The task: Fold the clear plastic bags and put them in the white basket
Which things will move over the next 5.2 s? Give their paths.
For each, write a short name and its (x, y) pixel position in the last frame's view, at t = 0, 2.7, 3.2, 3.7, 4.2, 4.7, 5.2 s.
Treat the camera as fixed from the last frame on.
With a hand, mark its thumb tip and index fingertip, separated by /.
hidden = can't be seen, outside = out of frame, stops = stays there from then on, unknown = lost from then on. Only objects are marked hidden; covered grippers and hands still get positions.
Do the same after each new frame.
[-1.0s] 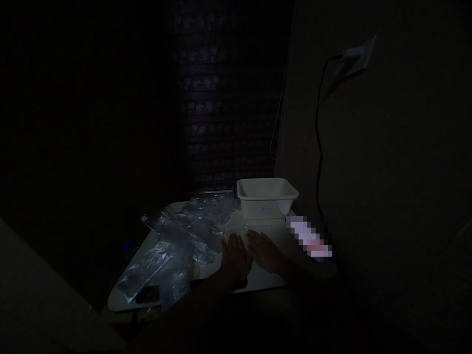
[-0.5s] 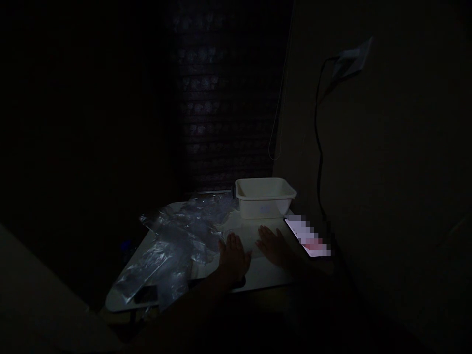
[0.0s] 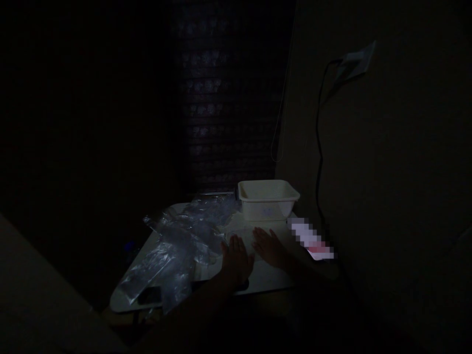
clear plastic bag: (254, 252) (260, 227) (258, 243) (252, 236) (253, 238) (255, 242) (257, 238)
left hand: (252, 253)/(241, 240) (240, 227)/(240, 230) (244, 234)/(243, 242) (239, 236)/(237, 238) (239, 239)/(240, 238) (239, 239)/(240, 236) (240, 239)/(243, 228)

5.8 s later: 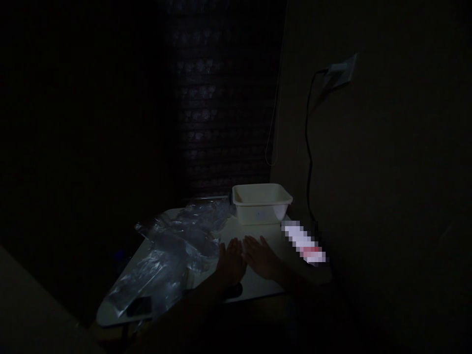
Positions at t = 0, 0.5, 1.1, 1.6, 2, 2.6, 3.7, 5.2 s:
left hand: (244, 257)/(242, 244) (245, 257)/(243, 243) (246, 257)/(242, 243) (242, 248)/(243, 244) (240, 246)/(243, 247) (240, 240)/(240, 242) (232, 246)/(237, 243) (253, 274)/(248, 251)
right hand: (243, 256)/(240, 244) (245, 256)/(242, 243) (267, 247)/(262, 240) (260, 238)/(259, 238) (249, 232)/(247, 233) (245, 243)/(247, 246) (253, 242)/(249, 238) (245, 265)/(242, 249)

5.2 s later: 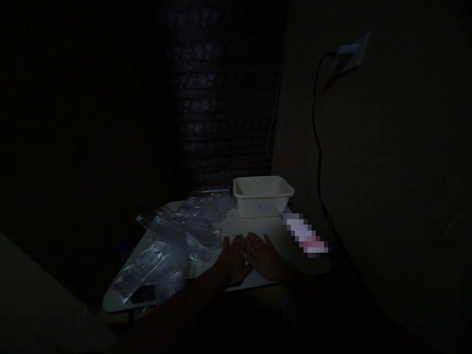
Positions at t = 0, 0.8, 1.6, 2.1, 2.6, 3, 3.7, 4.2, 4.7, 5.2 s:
clear plastic bag: (244, 250) (244, 250) (247, 248) (247, 243) (245, 239) (242, 233) (251, 201) (260, 184) (260, 193) (254, 205)
left hand: (254, 264)/(249, 242) (254, 264)/(248, 242) (256, 264)/(247, 242) (240, 236)/(242, 236) (237, 237)/(235, 242) (238, 235)/(235, 240) (230, 208)/(231, 213) (236, 194)/(226, 195) (239, 206)/(232, 202) (239, 207)/(237, 206)
right hand: (246, 256)/(243, 241) (245, 255)/(243, 241) (249, 249)/(246, 235) (254, 235)/(253, 238) (247, 230)/(246, 232) (244, 232)/(247, 234) (260, 204)/(262, 207) (266, 186)/(268, 189) (266, 195)/(269, 198) (257, 211)/(259, 201)

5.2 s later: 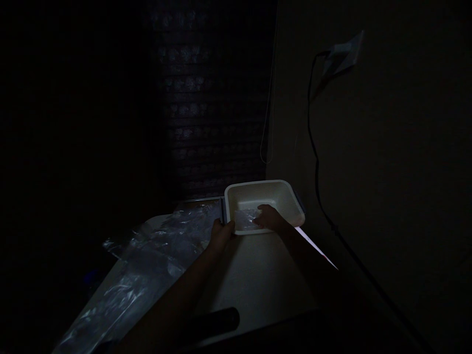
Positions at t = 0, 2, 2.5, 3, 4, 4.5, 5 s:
clear plastic bag: (153, 255) (153, 255) (153, 255) (153, 255) (153, 255) (154, 255) (145, 288)
left hand: (233, 222)/(230, 219) (235, 227)/(233, 223) (236, 227)/(234, 224) (235, 223)/(234, 223) (205, 232)/(208, 230) (186, 249)/(186, 243) (134, 238)/(127, 234)
right hand: (254, 224)/(255, 212) (255, 202)/(249, 210) (253, 201)/(246, 211) (256, 205)/(257, 213) (260, 204)/(258, 199) (241, 235)/(240, 237) (235, 236)/(234, 238)

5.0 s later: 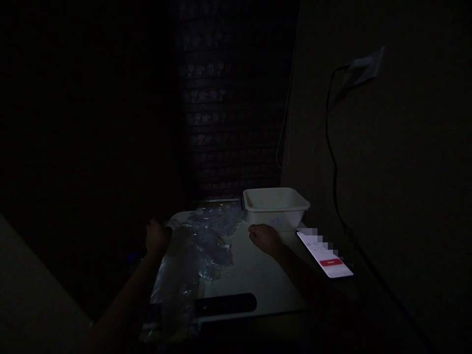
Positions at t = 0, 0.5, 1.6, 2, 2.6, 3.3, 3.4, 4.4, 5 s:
clear plastic bag: (177, 267) (195, 242) (267, 244) (264, 230) (258, 237) (258, 228) (257, 225) (265, 257) (265, 267)
left hand: (168, 227)/(162, 223) (200, 190)/(201, 178) (248, 230)/(246, 231) (247, 231)/(248, 231) (241, 237)/(240, 233) (238, 229)/(237, 231) (236, 229)/(237, 229) (236, 257)/(240, 261) (255, 255)/(252, 255)
right hand: (252, 233)/(250, 235) (254, 215)/(251, 205) (276, 218)/(277, 220) (277, 233)/(280, 234) (274, 229)/(275, 233) (272, 229)/(271, 228) (273, 228)/(272, 227) (290, 244)/(289, 249) (272, 270)/(268, 252)

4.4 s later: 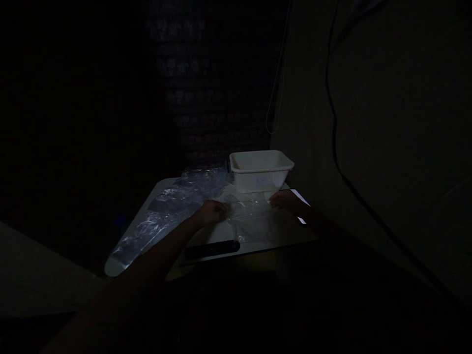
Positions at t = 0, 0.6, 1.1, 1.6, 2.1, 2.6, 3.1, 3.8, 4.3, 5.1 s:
clear plastic bag: (249, 211) (249, 220) (244, 218) (245, 221) (246, 221) (243, 219) (241, 219) (239, 219) (236, 217) (243, 218)
left hand: (222, 214)/(226, 217) (239, 211)/(237, 211) (223, 213)/(222, 211) (232, 231)/(238, 215) (228, 211)/(235, 209) (231, 202)/(231, 205) (225, 204)/(226, 200) (222, 208)/(224, 202) (210, 199)/(216, 193) (241, 209)/(237, 199)
right hand: (272, 201)/(270, 204) (255, 223)/(252, 209) (256, 225)/(253, 209) (251, 227)/(247, 214) (251, 226)/(247, 213) (250, 225)/(246, 213) (248, 228)/(246, 214) (245, 226)/(243, 212) (245, 234)/(243, 216) (246, 235)/(241, 219)

